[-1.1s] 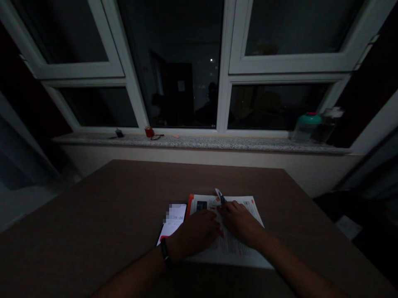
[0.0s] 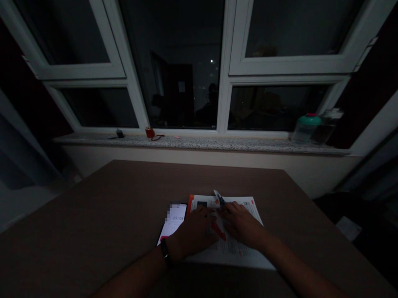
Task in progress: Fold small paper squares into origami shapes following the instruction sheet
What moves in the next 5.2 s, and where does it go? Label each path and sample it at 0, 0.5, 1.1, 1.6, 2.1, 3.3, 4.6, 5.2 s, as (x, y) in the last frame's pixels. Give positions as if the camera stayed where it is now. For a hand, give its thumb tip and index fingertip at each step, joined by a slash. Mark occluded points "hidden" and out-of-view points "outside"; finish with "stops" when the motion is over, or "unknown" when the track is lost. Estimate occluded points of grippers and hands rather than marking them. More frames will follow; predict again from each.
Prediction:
left hand: (217, 241)/(219, 222) (217, 240)/(220, 219) (223, 256)/(221, 237) (222, 250)/(220, 233) (225, 265)/(225, 245) (214, 234)/(216, 223) stops
right hand: (228, 226)/(215, 213) (227, 226)/(215, 213) (228, 226)/(215, 213) (228, 225)/(216, 213) (227, 224)/(215, 212) (226, 229)/(220, 218) stops

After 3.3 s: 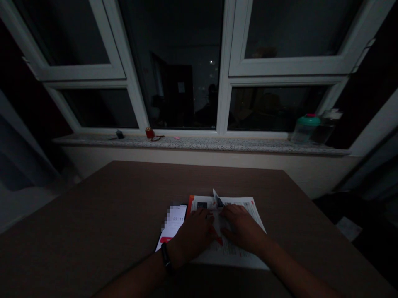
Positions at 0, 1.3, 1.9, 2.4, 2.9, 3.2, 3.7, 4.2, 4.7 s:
left hand: (214, 235)/(216, 224) (214, 235)/(217, 221) (215, 237)/(218, 223) (211, 232)/(215, 228) (208, 230)/(215, 224) (209, 236)/(214, 228) (214, 256)/(220, 227) (216, 259)/(220, 230) (218, 258)/(221, 230)
right hand: (226, 230)/(219, 219) (225, 230)/(220, 220) (225, 220)/(220, 218) (227, 217)/(222, 218) (226, 219)/(221, 215) (226, 219)/(221, 215) (225, 220)/(221, 213) (225, 221)/(221, 214) (225, 223)/(221, 214)

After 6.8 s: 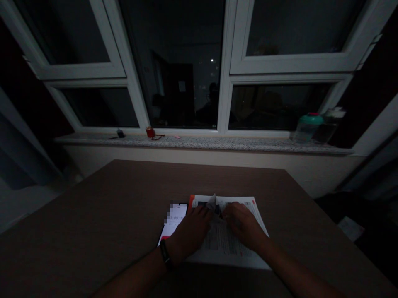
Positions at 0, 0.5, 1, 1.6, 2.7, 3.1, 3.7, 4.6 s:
folded printed paper square with orange edge: (215, 208) (219, 209) (223, 210) (224, 209) (222, 213) (212, 209) (218, 213) (217, 210)
left hand: (209, 225)/(214, 217) (212, 231)/(218, 222) (223, 251)/(224, 231) (225, 255)/(228, 231) (219, 233)/(220, 213) (214, 224)/(211, 215) (215, 224)/(217, 218) (216, 229)/(220, 217)
right hand: (229, 219)/(223, 218) (226, 215)/(223, 205) (226, 213)/(222, 207) (226, 210)/(225, 210) (229, 204)/(228, 205) (224, 218)/(222, 222) (225, 215)/(220, 216) (228, 219)/(221, 219)

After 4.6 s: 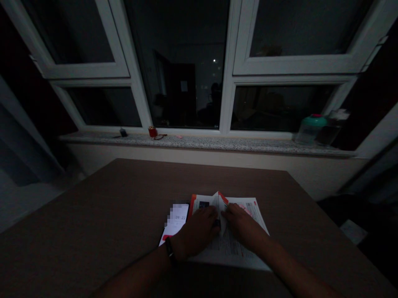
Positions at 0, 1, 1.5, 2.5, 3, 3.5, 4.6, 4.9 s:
left hand: (218, 229)/(221, 218) (222, 236)/(222, 225) (219, 224)/(219, 224) (223, 235)/(222, 221) (220, 228)/(220, 218) (222, 231)/(220, 217) (217, 232)/(220, 228) (218, 232)/(220, 232)
right hand: (230, 219)/(222, 219) (231, 227)/(218, 222) (223, 215)/(223, 221) (227, 229)/(219, 217) (225, 224)/(217, 213) (227, 228)/(217, 212) (226, 223)/(219, 209) (226, 223)/(219, 208)

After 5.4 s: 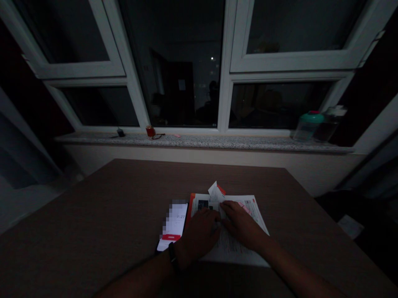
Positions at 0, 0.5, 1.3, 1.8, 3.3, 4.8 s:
left hand: (217, 228)/(221, 222) (217, 226)/(222, 216) (217, 226)/(220, 209) (218, 228)/(221, 209) (222, 232)/(221, 214) (221, 237)/(223, 214)
right hand: (225, 221)/(218, 205) (227, 227)/(219, 206) (226, 223)/(217, 209) (227, 223)/(218, 208) (228, 229)/(218, 214) (231, 231)/(218, 213)

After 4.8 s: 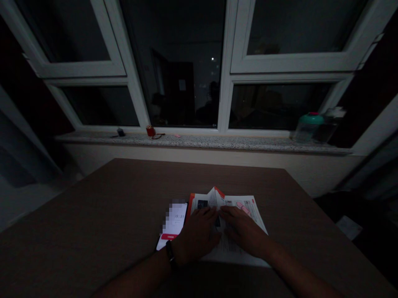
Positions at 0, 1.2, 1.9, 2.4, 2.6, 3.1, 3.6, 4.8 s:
left hand: (220, 237)/(222, 214) (216, 221)/(219, 216) (218, 228)/(219, 229) (215, 219)/(217, 220) (215, 222)/(218, 219) (217, 224)/(221, 217) (219, 223)/(224, 216) (221, 237)/(222, 218)

